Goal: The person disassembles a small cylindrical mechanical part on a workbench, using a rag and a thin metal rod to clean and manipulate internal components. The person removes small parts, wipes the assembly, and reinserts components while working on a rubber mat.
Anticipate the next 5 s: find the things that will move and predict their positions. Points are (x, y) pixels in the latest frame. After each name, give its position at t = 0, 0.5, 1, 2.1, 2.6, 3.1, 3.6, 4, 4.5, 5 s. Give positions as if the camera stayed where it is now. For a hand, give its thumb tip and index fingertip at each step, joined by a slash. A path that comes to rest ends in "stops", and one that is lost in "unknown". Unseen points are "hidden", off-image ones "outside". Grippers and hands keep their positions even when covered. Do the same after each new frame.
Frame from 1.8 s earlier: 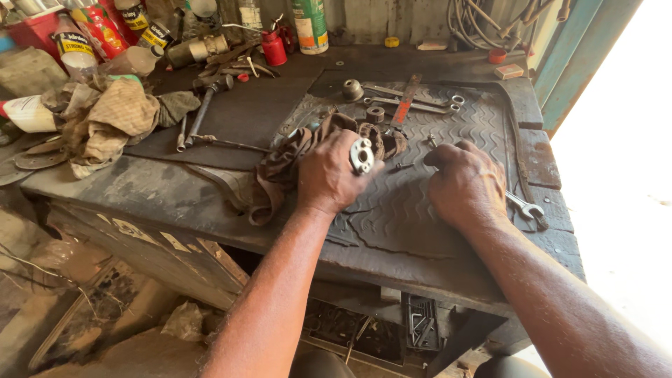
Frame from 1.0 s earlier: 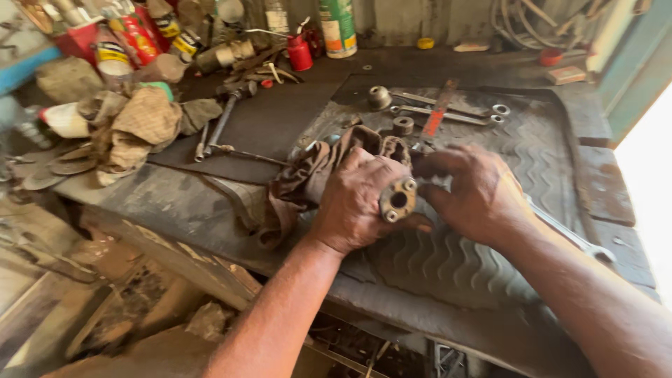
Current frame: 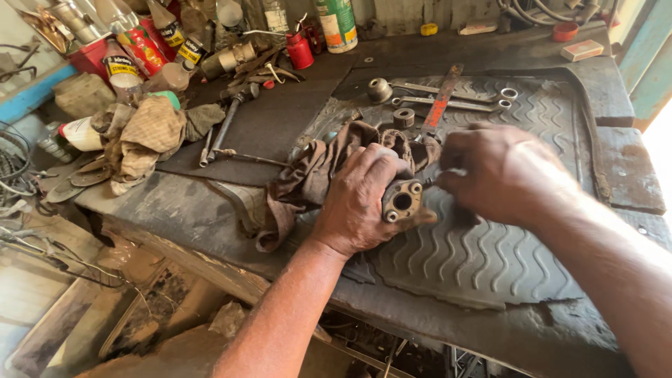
thin metal rod tool: (449, 174) (463, 182) (476, 160) (417, 208) stops
left hand: (437, 217)/(404, 171) (426, 203)/(406, 171) (424, 202)/(406, 171) (420, 212)/(411, 170) (419, 213)/(412, 170) (418, 214)/(412, 171) (416, 212)/(410, 171) (427, 207)/(411, 173) (422, 208)/(411, 167) (423, 210)/(410, 171)
right hand: (428, 186)/(445, 173) (475, 192)/(475, 161) (500, 152)/(505, 150) (432, 238)/(426, 211) (430, 242)/(415, 210) (426, 239)/(417, 209) (417, 242)/(413, 214) (421, 246)/(412, 214) (422, 235)/(421, 214) (425, 233)/(419, 210)

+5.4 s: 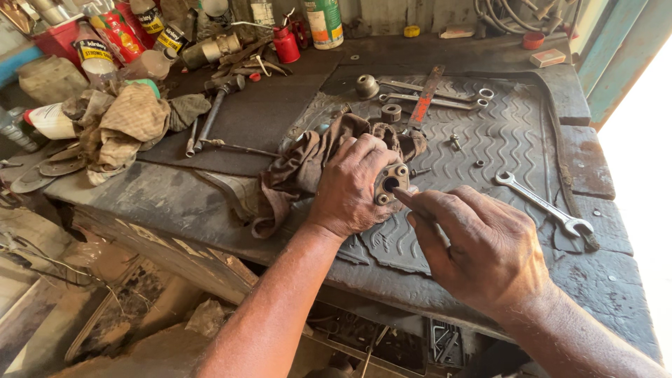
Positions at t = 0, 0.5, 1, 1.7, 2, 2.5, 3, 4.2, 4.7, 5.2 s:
thin metal rod tool: (406, 192) (407, 193) (405, 192) (403, 195) (400, 193) (402, 192) (428, 186) (417, 190) stops
left hand: (409, 196)/(398, 160) (408, 198)/(399, 161) (409, 196)/(399, 159) (405, 195)/(399, 158) (399, 195)/(397, 155) (395, 190)/(393, 159) (417, 200)/(395, 159) (406, 197)/(407, 153) (406, 198)/(407, 152) (411, 199)/(407, 152)
right hand: (417, 214)/(408, 192) (414, 216)/(409, 194) (412, 213)/(408, 195) (408, 215)/(408, 196) (405, 216)/(406, 195) (405, 215)/(409, 196) (446, 184)/(465, 174) (415, 203)/(412, 179) (409, 205)/(413, 185) (406, 205)/(410, 184)

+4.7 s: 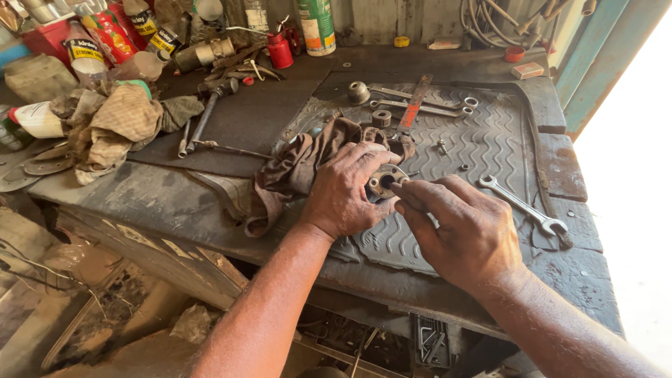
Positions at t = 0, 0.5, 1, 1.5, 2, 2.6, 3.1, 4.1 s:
thin metal rod tool: (405, 192) (403, 191) (398, 188) (443, 168) (440, 178) (414, 190) (415, 192) (408, 191)
left hand: (396, 201)/(397, 157) (400, 202)/(396, 157) (399, 203)/(397, 158) (400, 192)/(390, 147) (398, 193)/(383, 156) (399, 195)/(391, 158) stops
right hand: (399, 206)/(403, 187) (396, 206)/(400, 187) (398, 206)/(399, 190) (447, 166)/(464, 158) (436, 178)/(458, 170) (405, 198)/(411, 180) (405, 199)/(411, 183) (401, 204)/(407, 187)

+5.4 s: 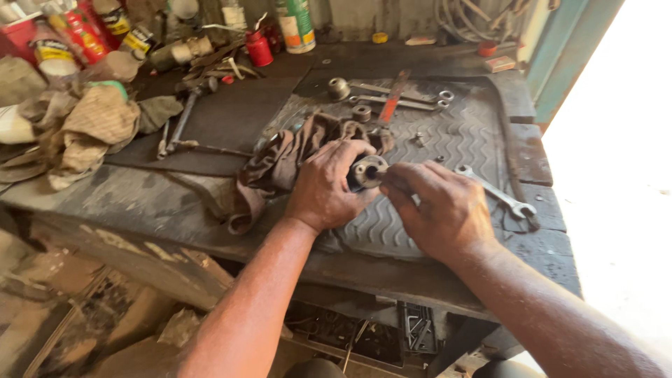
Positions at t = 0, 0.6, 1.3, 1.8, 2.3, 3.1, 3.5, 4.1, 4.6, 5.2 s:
cylindrical metal part with flanged end: (369, 172) (369, 172) (370, 172) (369, 171) (369, 171) (363, 163) (358, 158) (357, 159) (357, 157) (365, 166)
thin metal rod tool: (390, 181) (390, 181) (393, 180) (392, 183) (393, 183) (381, 157) (387, 149) (385, 151) (385, 150) (403, 143)
left hand: (379, 185)/(371, 151) (378, 183)/(370, 149) (383, 186)/(370, 153) (379, 185)/(370, 152) (379, 186)/(369, 154) (383, 179)/(365, 139) (378, 174)/(365, 136) (374, 177)/(363, 138) (375, 174)/(361, 136) (387, 181)/(366, 148)
right hand: (384, 187)/(390, 174) (382, 190)/(390, 175) (385, 187)/(391, 175) (383, 188)/(389, 175) (383, 189)/(389, 176) (376, 160)/(390, 149) (372, 154)/(393, 141) (367, 157)/(386, 133) (367, 157)/(386, 129) (398, 135)/(412, 120)

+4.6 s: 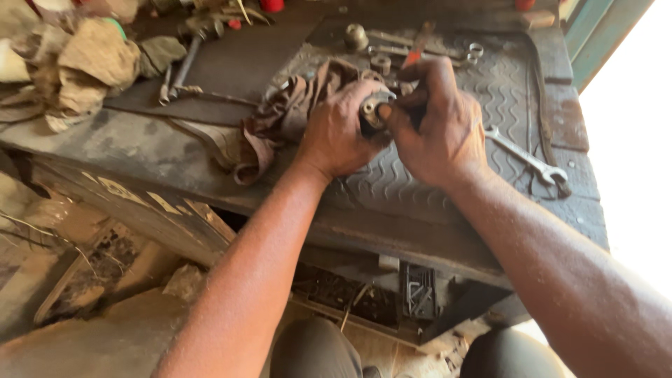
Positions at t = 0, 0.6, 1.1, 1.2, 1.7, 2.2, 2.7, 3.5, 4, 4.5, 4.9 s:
cylindrical metal part with flanged end: (376, 110) (385, 119) (380, 127) (378, 127) (378, 128) (378, 128) (379, 130) (378, 133) (376, 132) (348, 93) (357, 121)
thin metal rod tool: (410, 101) (432, 90) (399, 113) (395, 120) (397, 118) (394, 120) (392, 123) hidden hidden (456, 84) (415, 115)
left hand: (394, 130)/(382, 86) (408, 136)/(387, 99) (398, 140)/(385, 108) (396, 144)/(385, 105) (394, 136)/(383, 109) (395, 141)/(383, 107) (395, 145)/(385, 107) (397, 136)/(388, 103) (390, 136)/(384, 106) (377, 100)/(356, 87) (367, 82)/(361, 101)
right hand: (388, 109)/(412, 77) (429, 80)/(447, 63) (405, 106)/(418, 93) (403, 111)/(413, 97) (407, 113)/(422, 99) (401, 123)/(411, 109) (397, 131)/(405, 119) (392, 133)/(399, 123) (388, 137)/(394, 129) (464, 74)/(478, 67) (422, 122)/(436, 107)

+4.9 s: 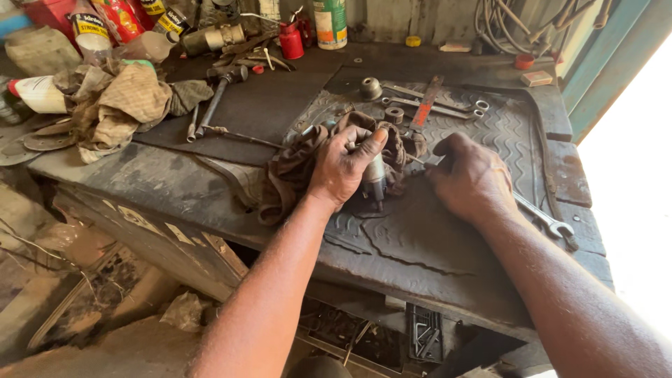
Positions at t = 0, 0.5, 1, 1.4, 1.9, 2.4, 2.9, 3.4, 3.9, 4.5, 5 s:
cylindrical metal part with flanged end: (372, 168) (372, 175) (375, 178) (379, 178) (377, 176) (379, 178) stops
thin metal rod tool: (425, 163) (436, 146) (441, 165) (437, 164) (423, 152) (432, 163) (440, 162) stops
left hand: (383, 135)/(376, 150) (376, 140)/(378, 144) (369, 139)/(367, 144) (374, 140)/(366, 144) (369, 139)/(363, 142) (372, 140)/(366, 143) (369, 140)/(363, 144) (372, 141)/(366, 143) (372, 141)/(366, 145) (376, 143)/(367, 146) (390, 143)/(367, 154)
right hand: (432, 171)/(444, 156) (437, 157)/(443, 140) (418, 164)/(420, 167) (415, 160)/(424, 166) (422, 152)/(427, 166) (410, 167)/(417, 165) (414, 163)/(421, 162) stops

